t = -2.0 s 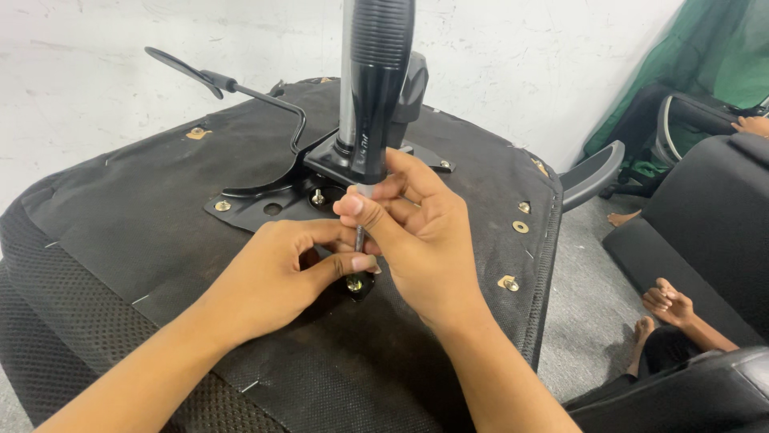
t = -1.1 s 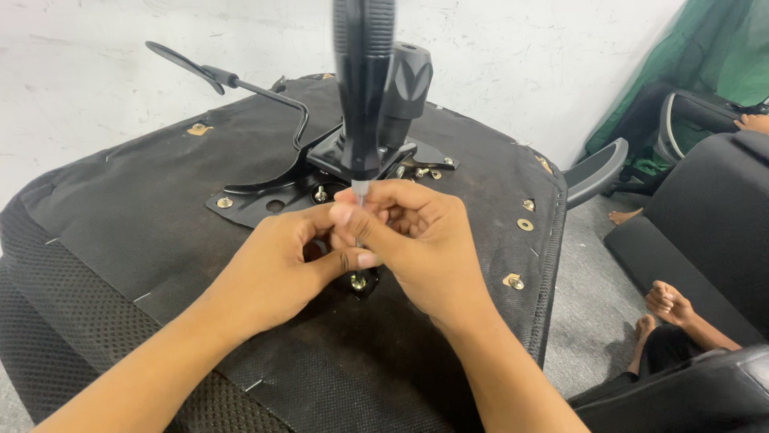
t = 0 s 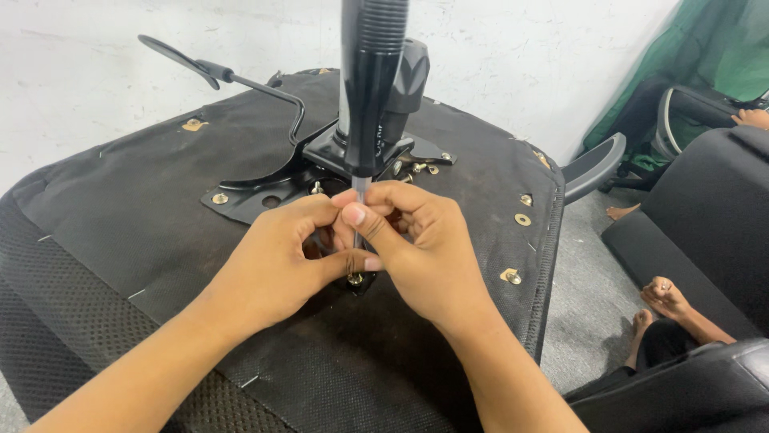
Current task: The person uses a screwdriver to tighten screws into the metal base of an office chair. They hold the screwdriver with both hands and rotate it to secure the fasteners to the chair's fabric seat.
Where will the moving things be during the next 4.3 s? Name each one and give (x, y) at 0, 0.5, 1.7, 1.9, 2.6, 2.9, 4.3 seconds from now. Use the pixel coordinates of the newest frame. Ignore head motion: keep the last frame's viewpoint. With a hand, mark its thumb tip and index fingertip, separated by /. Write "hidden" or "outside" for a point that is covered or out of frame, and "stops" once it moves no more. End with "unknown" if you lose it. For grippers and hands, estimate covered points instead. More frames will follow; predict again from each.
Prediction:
black-handled screwdriver: (367, 123) (377, 118) (361, 117) (352, 117) (383, 118) (375, 123) (393, 123)
left hand: (372, 262)/(368, 223) (362, 260)/(365, 236) (358, 258)/(346, 245) (359, 256)/(358, 239) (369, 263)/(346, 257) (378, 267)/(334, 265) (372, 255)/(370, 234)
right hand: (353, 209)/(338, 202) (363, 200)/(351, 199) (333, 212)/(336, 214) (331, 214)/(335, 210) (353, 203)/(349, 203) (358, 207)/(347, 193) (360, 198)/(353, 192)

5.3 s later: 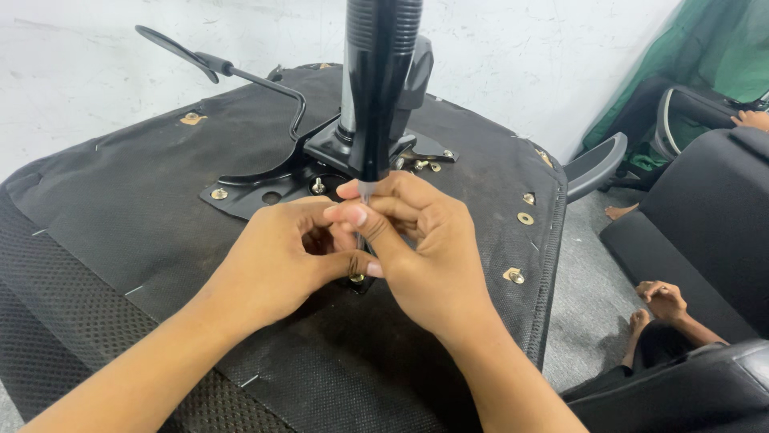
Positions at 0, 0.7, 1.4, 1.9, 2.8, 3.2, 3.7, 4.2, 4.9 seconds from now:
black-handled screwdriver: (373, 125) (408, 129) (403, 127) (392, 131) (382, 135) (358, 135) (391, 136) (393, 135) (383, 132)
left hand: (376, 266)/(350, 257) (379, 260)/(355, 250) (362, 257)/(367, 236) (375, 264)/(351, 251) (368, 255)/(362, 234) (370, 263)/(348, 241) (371, 254)/(366, 243) (381, 262)/(349, 259) (376, 257)/(349, 247)
right hand: (351, 205)/(345, 202) (360, 213)/(367, 184) (362, 201)/(353, 170) (355, 213)/(369, 194) (354, 209)/(359, 194) (356, 213)/(354, 211) (354, 209)/(355, 189) (365, 206)/(371, 197) (358, 203)/(355, 206)

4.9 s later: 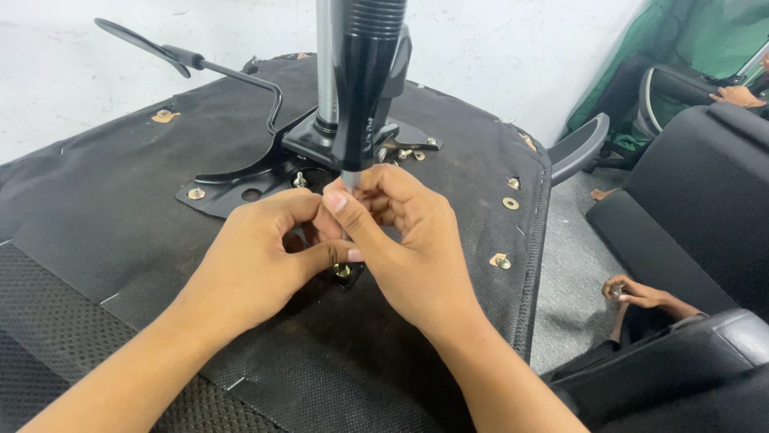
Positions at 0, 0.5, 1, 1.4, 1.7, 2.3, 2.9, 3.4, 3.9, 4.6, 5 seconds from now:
black-handled screwdriver: (358, 120) (377, 114) (371, 115) (353, 117) (369, 118) (380, 121) (373, 121) (384, 125) stops
left hand: (357, 251)/(330, 241) (357, 248)/(353, 237) (350, 246)/(355, 235) (355, 248)/(335, 244) (359, 253)/(331, 243) (351, 255)/(353, 246) (362, 260)/(340, 252) (365, 263)/(332, 256) (362, 261)/(328, 258) (368, 260)/(353, 240) (352, 255)/(351, 250)
right hand: (334, 195)/(332, 198) (346, 195)/(335, 188) (352, 197)/(332, 194) (344, 195)/(330, 192) (340, 200)/(336, 198) (346, 209)/(332, 209) (346, 211)/(332, 213) (342, 211)/(332, 216) (343, 208)/(332, 206) (356, 206)/(344, 200) (350, 209)/(358, 219)

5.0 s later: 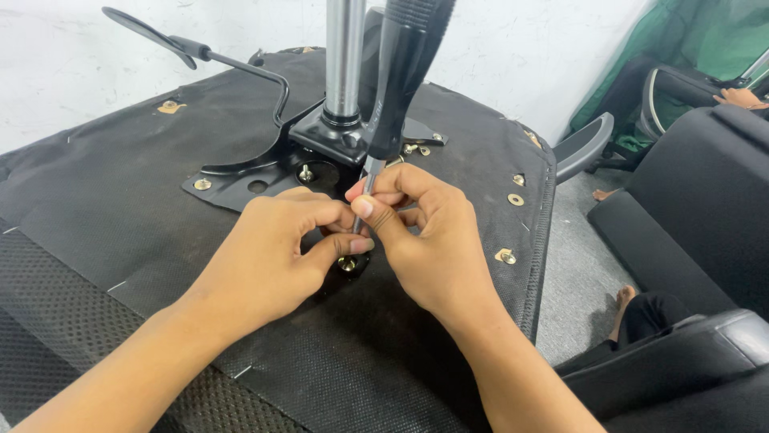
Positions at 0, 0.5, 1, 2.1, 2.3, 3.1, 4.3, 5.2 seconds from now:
black-handled screwdriver: (389, 115) (390, 116) (379, 115) (392, 113) (405, 114) (392, 110) (392, 111) (377, 109)
left hand: (358, 246)/(358, 241) (353, 244)/(348, 243) (340, 234)/(363, 246) (345, 232)/(361, 253) (345, 231)/(362, 248) (365, 246)/(331, 251) (359, 247)/(352, 250) (358, 251)/(351, 250)
right hand: (357, 200)/(365, 210) (352, 196)/(362, 206) (358, 178)/(367, 156) (352, 151)/(392, 145) (365, 144)/(401, 151) (406, 139)/(358, 118) (357, 192)/(342, 168) (353, 196)/(344, 190)

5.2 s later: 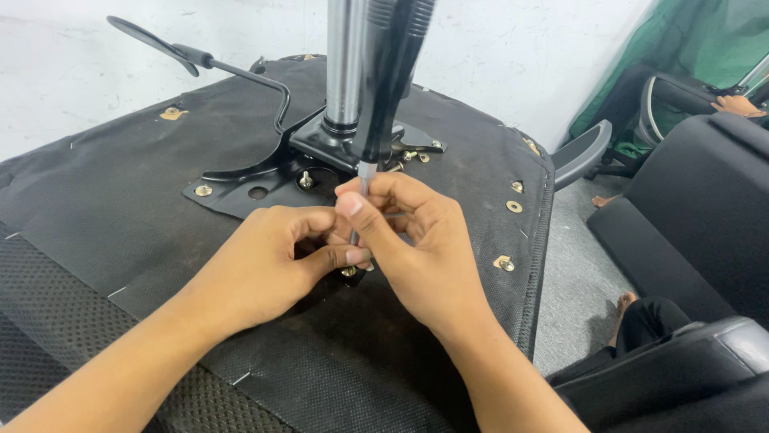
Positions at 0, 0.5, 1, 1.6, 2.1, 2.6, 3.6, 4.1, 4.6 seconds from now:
black-handled screwdriver: (376, 118) (372, 118) (357, 121) (359, 120) (353, 123) (378, 120) stops
left hand: (357, 257)/(351, 256) (369, 263)/(334, 256) (364, 254)/(336, 250) (360, 258)/(367, 245) (372, 262)/(354, 234) (361, 255)/(354, 249) (357, 256)/(353, 244) (369, 259)/(345, 249) (361, 255)/(346, 248)
right hand: (352, 203)/(343, 197) (356, 201)/(339, 189) (337, 211)/(335, 193) (349, 206)/(334, 195) (338, 210)/(338, 189) (356, 202)/(337, 194) (354, 201)/(336, 186) (343, 208)/(348, 196) (350, 202)/(348, 189)

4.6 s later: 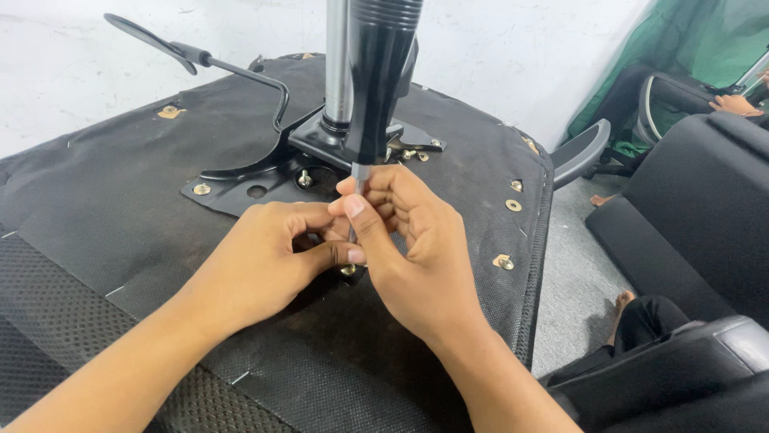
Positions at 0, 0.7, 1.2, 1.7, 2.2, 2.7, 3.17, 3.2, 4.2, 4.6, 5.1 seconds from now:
black-handled screwdriver: (371, 118) (374, 117) (375, 118) (382, 117) (370, 119) (377, 117) (382, 118) (382, 117) (378, 119) (363, 118) (352, 118)
left hand: (359, 253)/(345, 247) (362, 255)/(355, 235) (366, 250)/(346, 244) (360, 255)/(349, 233) (364, 255)/(352, 246) (364, 251)/(350, 250) (369, 258)/(334, 253) (368, 258)/(334, 254) (362, 256)/(335, 253) (353, 252)/(351, 244) (364, 263)/(333, 252)
right hand: (349, 200)/(346, 188) (354, 201)/(340, 186) (337, 209)/(338, 188) (347, 205)/(343, 174) (343, 208)/(351, 209) (347, 208)/(342, 195) (353, 198)/(365, 191) (355, 197)/(369, 188) (350, 202)/(344, 179) (334, 207)/(326, 185) (345, 199)/(327, 167)

